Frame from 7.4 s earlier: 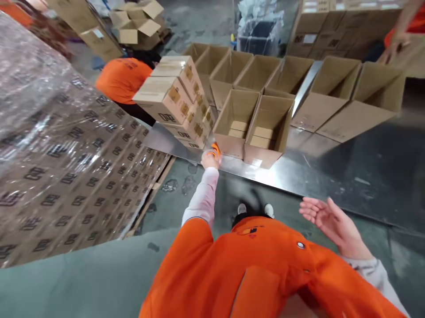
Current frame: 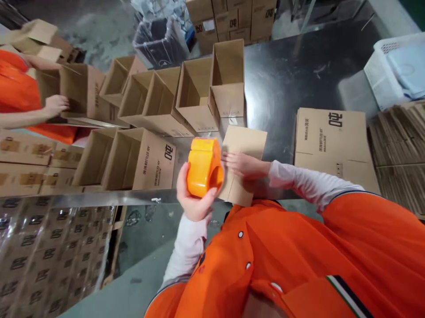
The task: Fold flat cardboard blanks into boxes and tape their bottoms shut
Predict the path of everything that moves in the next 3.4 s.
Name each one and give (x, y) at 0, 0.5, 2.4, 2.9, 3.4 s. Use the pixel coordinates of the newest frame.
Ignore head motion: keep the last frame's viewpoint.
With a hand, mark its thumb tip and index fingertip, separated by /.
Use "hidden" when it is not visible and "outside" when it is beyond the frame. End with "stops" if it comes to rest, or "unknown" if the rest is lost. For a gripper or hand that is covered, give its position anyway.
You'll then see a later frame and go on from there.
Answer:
orange tape dispenser: (204, 166) (232, 172) (240, 146) (240, 146) (246, 142)
left hand: (218, 187)/(188, 163) (238, 191)/(224, 172) (250, 156)/(235, 140) (255, 155)/(239, 135) (253, 152)/(246, 139)

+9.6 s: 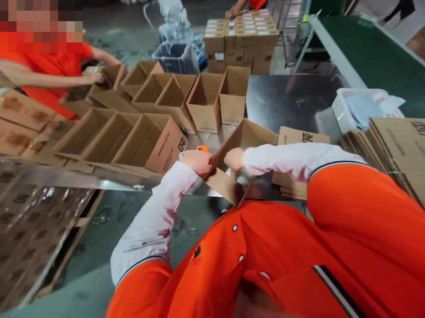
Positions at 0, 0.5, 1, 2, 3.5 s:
orange tape dispenser: (201, 151) (194, 148) (205, 155) (211, 161) (223, 168)
brown cardboard box: (238, 159) (238, 163) (247, 171) (242, 173) hidden
left hand: (208, 165)/(207, 163) (208, 162)/(204, 162) (224, 165)/(220, 162) (224, 176)/(219, 165) (227, 184)/(211, 163)
right hand: (224, 148)/(233, 148) (264, 141)/(266, 137) (256, 159)/(266, 162) (237, 137)/(241, 141) unknown

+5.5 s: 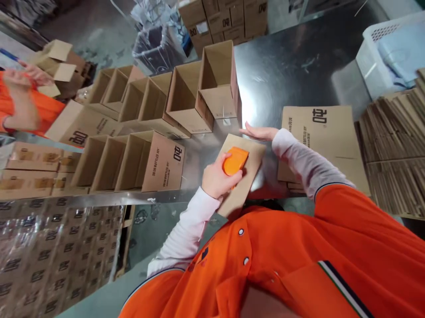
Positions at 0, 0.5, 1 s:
orange tape dispenser: (234, 161) (234, 162) (223, 181)
left hand: (239, 172)/(230, 157) (240, 168)/(230, 153) (225, 197)/(223, 177)

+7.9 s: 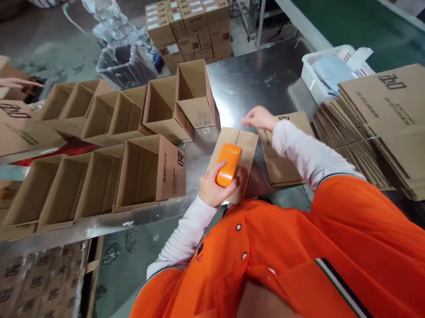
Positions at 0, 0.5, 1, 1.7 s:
orange tape dispenser: (228, 164) (232, 155) (231, 153) (210, 227)
left hand: (233, 180)/(225, 163) (237, 166)/(231, 149) (235, 165)/(230, 149) (216, 240)/(208, 225)
right hand: (242, 123)/(247, 127) (245, 106)/(248, 109) (230, 130)/(238, 135) (225, 131)/(239, 131)

